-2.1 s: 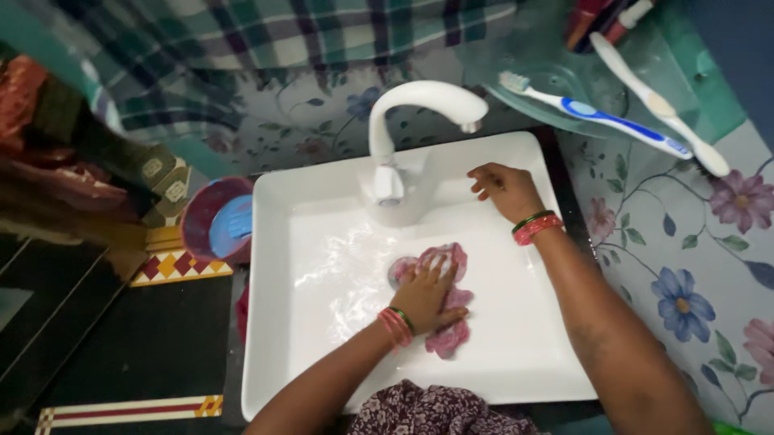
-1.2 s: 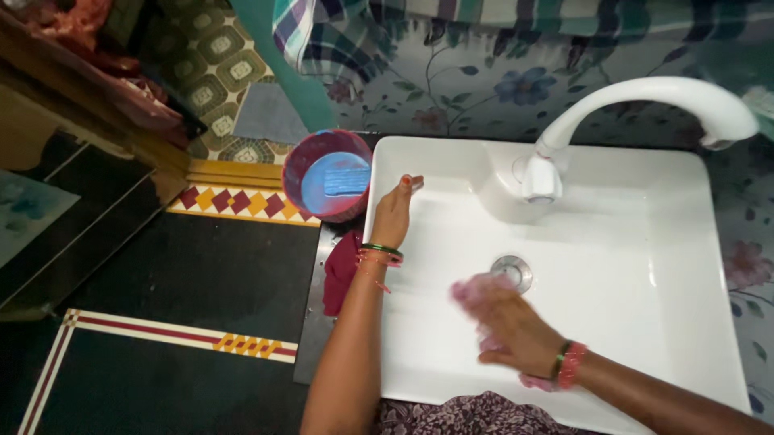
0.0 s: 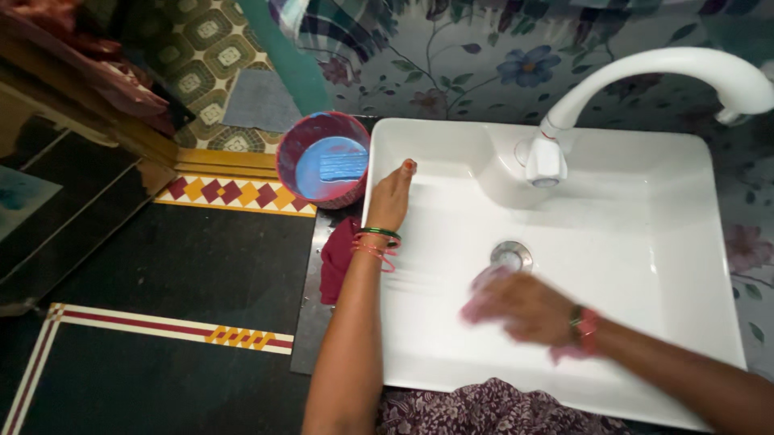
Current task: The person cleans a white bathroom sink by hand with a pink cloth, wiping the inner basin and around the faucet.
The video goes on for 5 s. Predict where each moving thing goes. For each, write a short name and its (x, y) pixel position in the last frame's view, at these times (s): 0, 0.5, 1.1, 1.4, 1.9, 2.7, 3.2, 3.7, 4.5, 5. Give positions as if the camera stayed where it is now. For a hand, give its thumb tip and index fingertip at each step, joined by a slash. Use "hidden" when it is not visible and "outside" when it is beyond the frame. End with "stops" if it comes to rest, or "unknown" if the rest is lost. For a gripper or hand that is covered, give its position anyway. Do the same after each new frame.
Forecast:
pink cloth: (508, 302) (531, 274) (445, 191) (425, 269) (629, 232) (650, 342) (636, 278) (616, 199) (419, 178) (406, 321)
left hand: (408, 164)/(412, 169) (414, 163)/(416, 171) (402, 159)/(413, 160) (405, 158)/(414, 160) (429, 164)/(427, 166) (425, 169)/(419, 181) (407, 160)/(414, 162) (406, 159)/(417, 161) (387, 153)/(404, 152) (383, 154)/(404, 155)
right hand: (501, 321)/(472, 314) (530, 297)/(496, 263) (420, 202)/(417, 166) (406, 292)/(391, 260) (591, 240)/(608, 198) (608, 366)/(608, 311) (604, 277)/(636, 245) (585, 214)/(599, 177) (410, 201)/(403, 173) (412, 351)/(395, 335)

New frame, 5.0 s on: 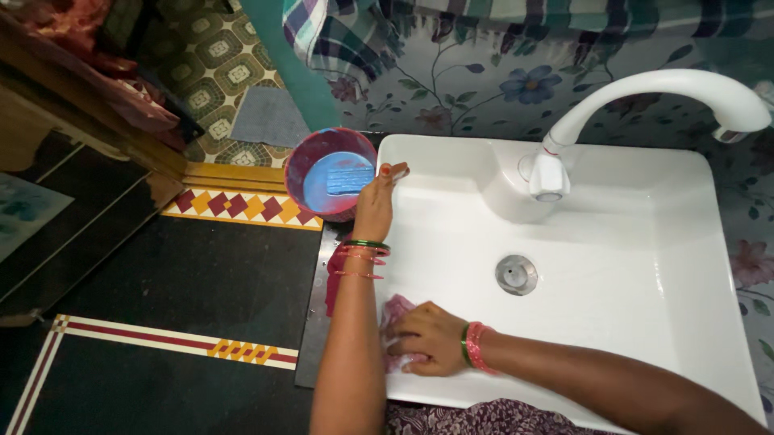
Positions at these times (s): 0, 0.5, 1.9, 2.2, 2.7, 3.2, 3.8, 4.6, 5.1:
pink cloth: (404, 331) (420, 186) (616, 363) (492, 328) (439, 207) (432, 341) (586, 335) (602, 224) (472, 286)
left hand: (384, 167)/(404, 168) (405, 174)/(410, 178) (430, 185)/(424, 185) (423, 181)/(419, 182) (415, 180)/(417, 186) stops
right hand: (410, 362)/(393, 346) (411, 213)/(406, 189) (607, 370)/(620, 365) (482, 332)/(482, 298) (436, 215)/(426, 189) (448, 371)/(414, 358) (569, 309)/(572, 311) (609, 229)/(599, 200) (486, 300)/(462, 265)

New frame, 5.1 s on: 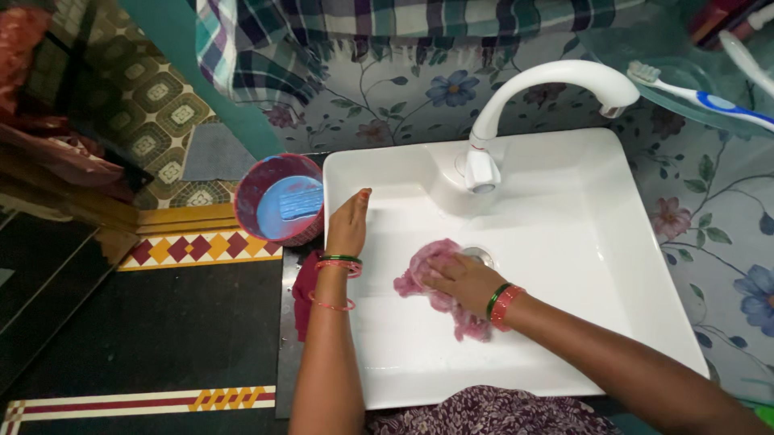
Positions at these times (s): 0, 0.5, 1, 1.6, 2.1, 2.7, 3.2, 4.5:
pink cloth: (440, 284) (375, 216) (382, 340) (389, 221) (514, 214) (579, 336) (379, 334) (523, 201)
right hand: (456, 295)/(428, 266) (383, 233)/(366, 200) (405, 372)/(364, 341) (402, 238)/(384, 196) (528, 229)/(511, 202) (576, 357)/(579, 303) (376, 365)/(365, 311) (515, 219)/(519, 191)

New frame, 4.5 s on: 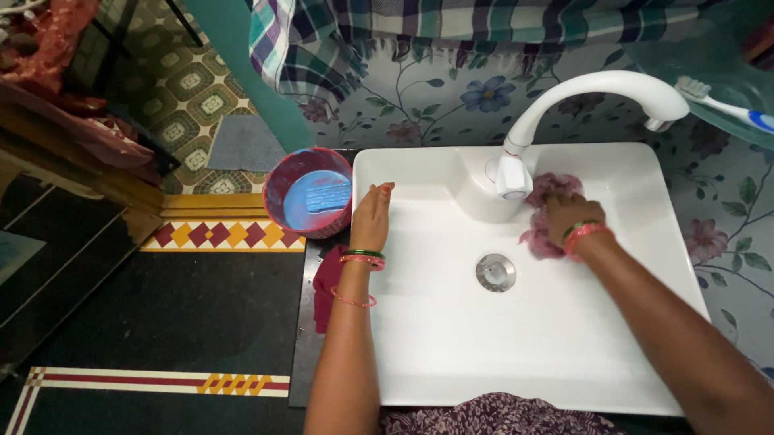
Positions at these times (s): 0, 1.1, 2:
pink cloth: (550, 213) (503, 334) (412, 220)
right hand: (540, 230)/(546, 202) (490, 359)/(483, 313) (423, 227)/(403, 200)

